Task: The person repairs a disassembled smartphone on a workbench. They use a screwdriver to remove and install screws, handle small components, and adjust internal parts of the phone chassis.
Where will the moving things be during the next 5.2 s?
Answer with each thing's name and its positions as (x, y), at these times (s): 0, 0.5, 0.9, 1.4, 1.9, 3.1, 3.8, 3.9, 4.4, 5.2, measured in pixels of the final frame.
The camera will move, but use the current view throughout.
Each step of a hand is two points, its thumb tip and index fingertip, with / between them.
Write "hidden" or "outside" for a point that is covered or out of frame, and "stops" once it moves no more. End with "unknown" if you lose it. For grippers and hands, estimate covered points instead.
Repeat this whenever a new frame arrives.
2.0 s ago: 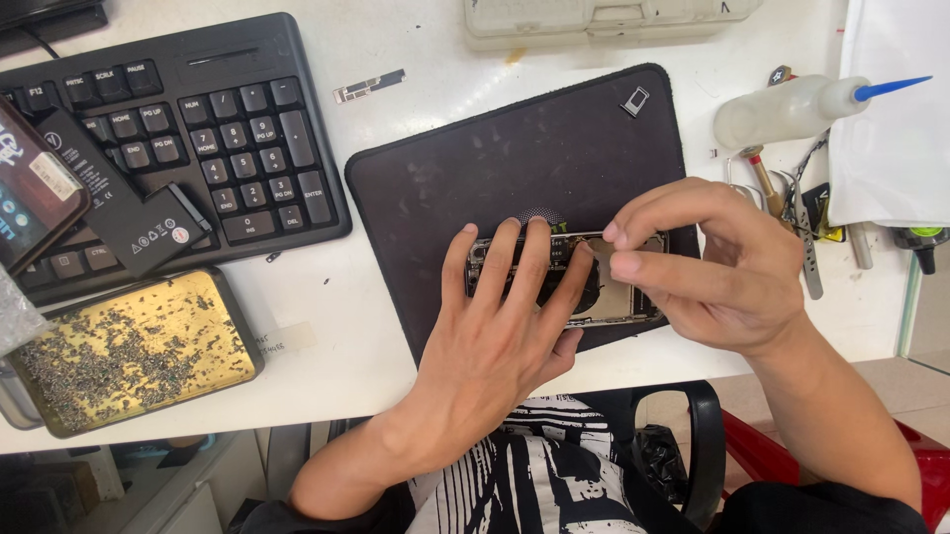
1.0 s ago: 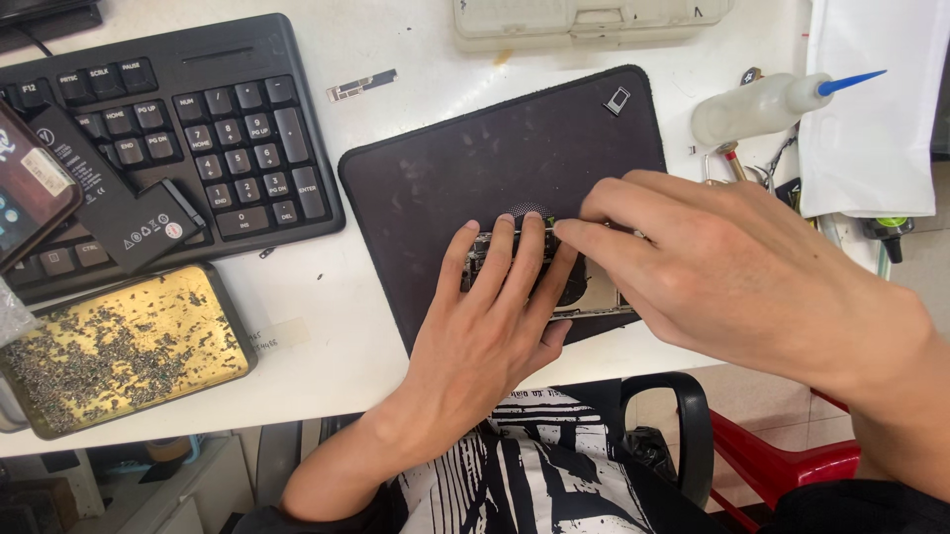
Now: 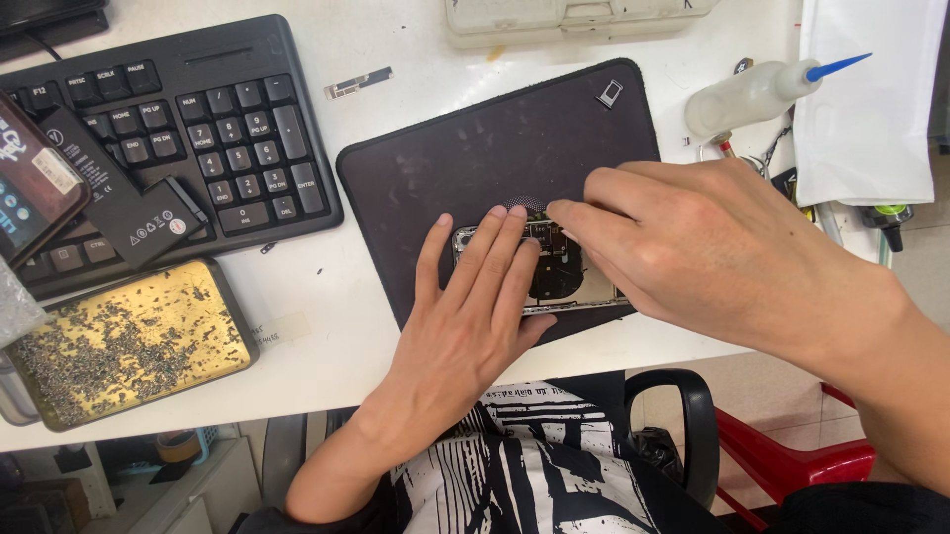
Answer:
gold precision screwdriver: hidden (635, 232) (326, 290) (204, 266) (187, 263) (168, 272) (184, 288) (183, 288) (180, 292) (338, 332)
left hand: (550, 319)/(525, 241) (473, 371)/(432, 287) (275, 405)/(263, 380) (208, 370)/(128, 336) (186, 351)/(109, 320) (142, 335)/(92, 321) (157, 334)/(117, 337) (159, 334)/(119, 338) (155, 331)/(118, 338) (250, 356)/(179, 339)
right hand: (602, 239)/(575, 205) (604, 240)/(601, 166) (326, 291)/(290, 205) (209, 274)/(166, 196) (208, 264)/(147, 202) (189, 272)/(124, 211) (197, 287)/(144, 219) (197, 288)/(144, 221) (197, 293)/(138, 227) (345, 330)/(329, 254)

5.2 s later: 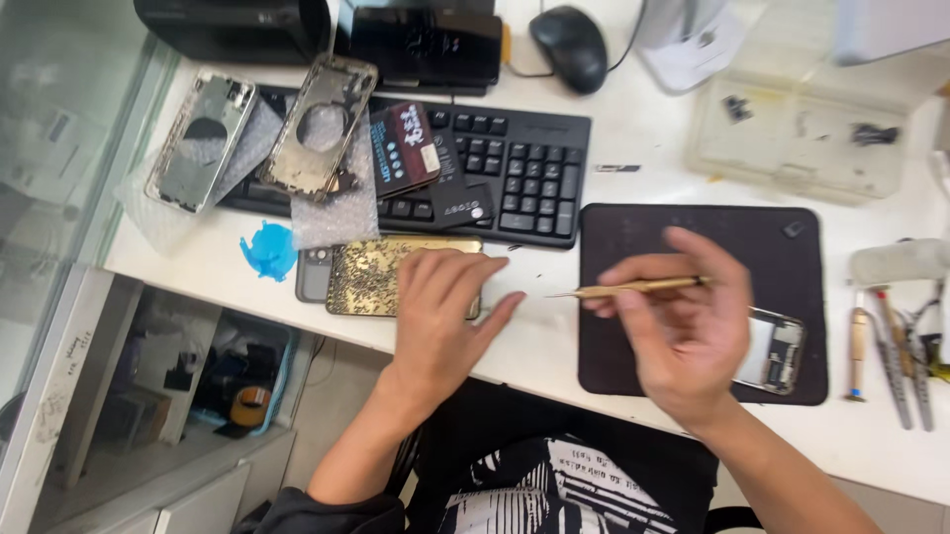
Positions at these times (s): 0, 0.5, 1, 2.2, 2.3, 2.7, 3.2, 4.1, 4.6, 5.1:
gold precision screwdriver: (634, 288) (825, 381) (857, 326) (812, 301) (811, 300) hidden hidden hidden hidden hidden
left hand: (515, 298)/(498, 263) (695, 471)/(717, 358) (735, 395)/(755, 303) (725, 379)/(740, 310) (723, 380)/(738, 311) (719, 380)/(737, 309) (718, 378)/(731, 312) (720, 376)/(737, 309) (719, 379)/(730, 311) (716, 381)/(726, 315)
right hand: (627, 292)/(674, 232) (797, 370)/(872, 355) (796, 323)/(870, 295) (763, 316)/(814, 289) (762, 315)/(806, 291) (774, 321)/(788, 298) (786, 322)/(799, 295) (776, 311)/(765, 280) (777, 313)/(760, 290) (768, 313)/(766, 294)

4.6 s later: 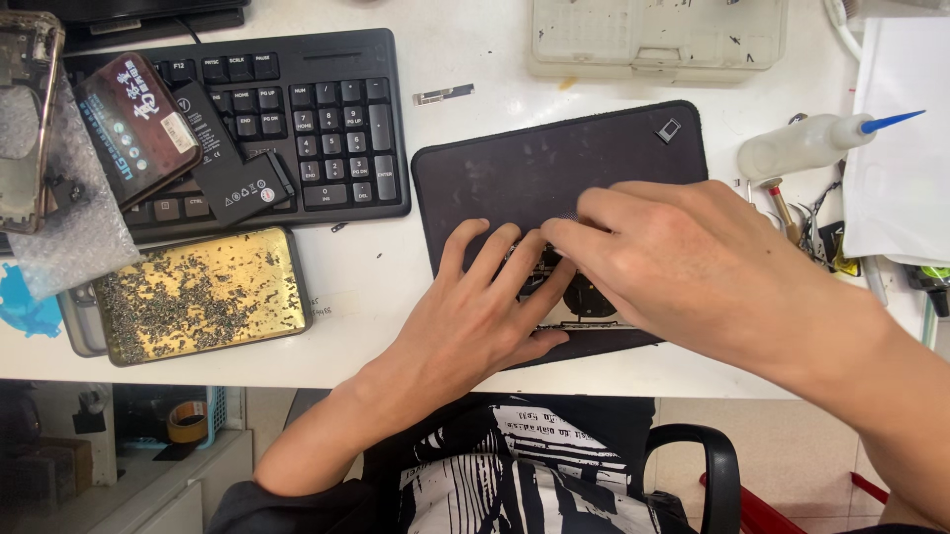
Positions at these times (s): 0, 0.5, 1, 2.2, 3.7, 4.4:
open smartphone chassis with circuit board: (585, 286) (585, 286) (585, 286) (571, 367) (572, 418) (584, 408)
gold precision screwdriver: hidden hidden hidden (732, 248) (751, 238) (751, 238)
left hand: (564, 338)/(560, 258) (563, 340)/(558, 263) (564, 337)/(541, 247) (538, 456)/(482, 328) (554, 518)/(558, 398) (521, 497)/(561, 392)
right hand: (595, 257)/(573, 233) (586, 258)/(581, 235) (589, 249)/(601, 241) (728, 279)/(717, 254) (568, 508)/(578, 366) (566, 485)/(640, 374)

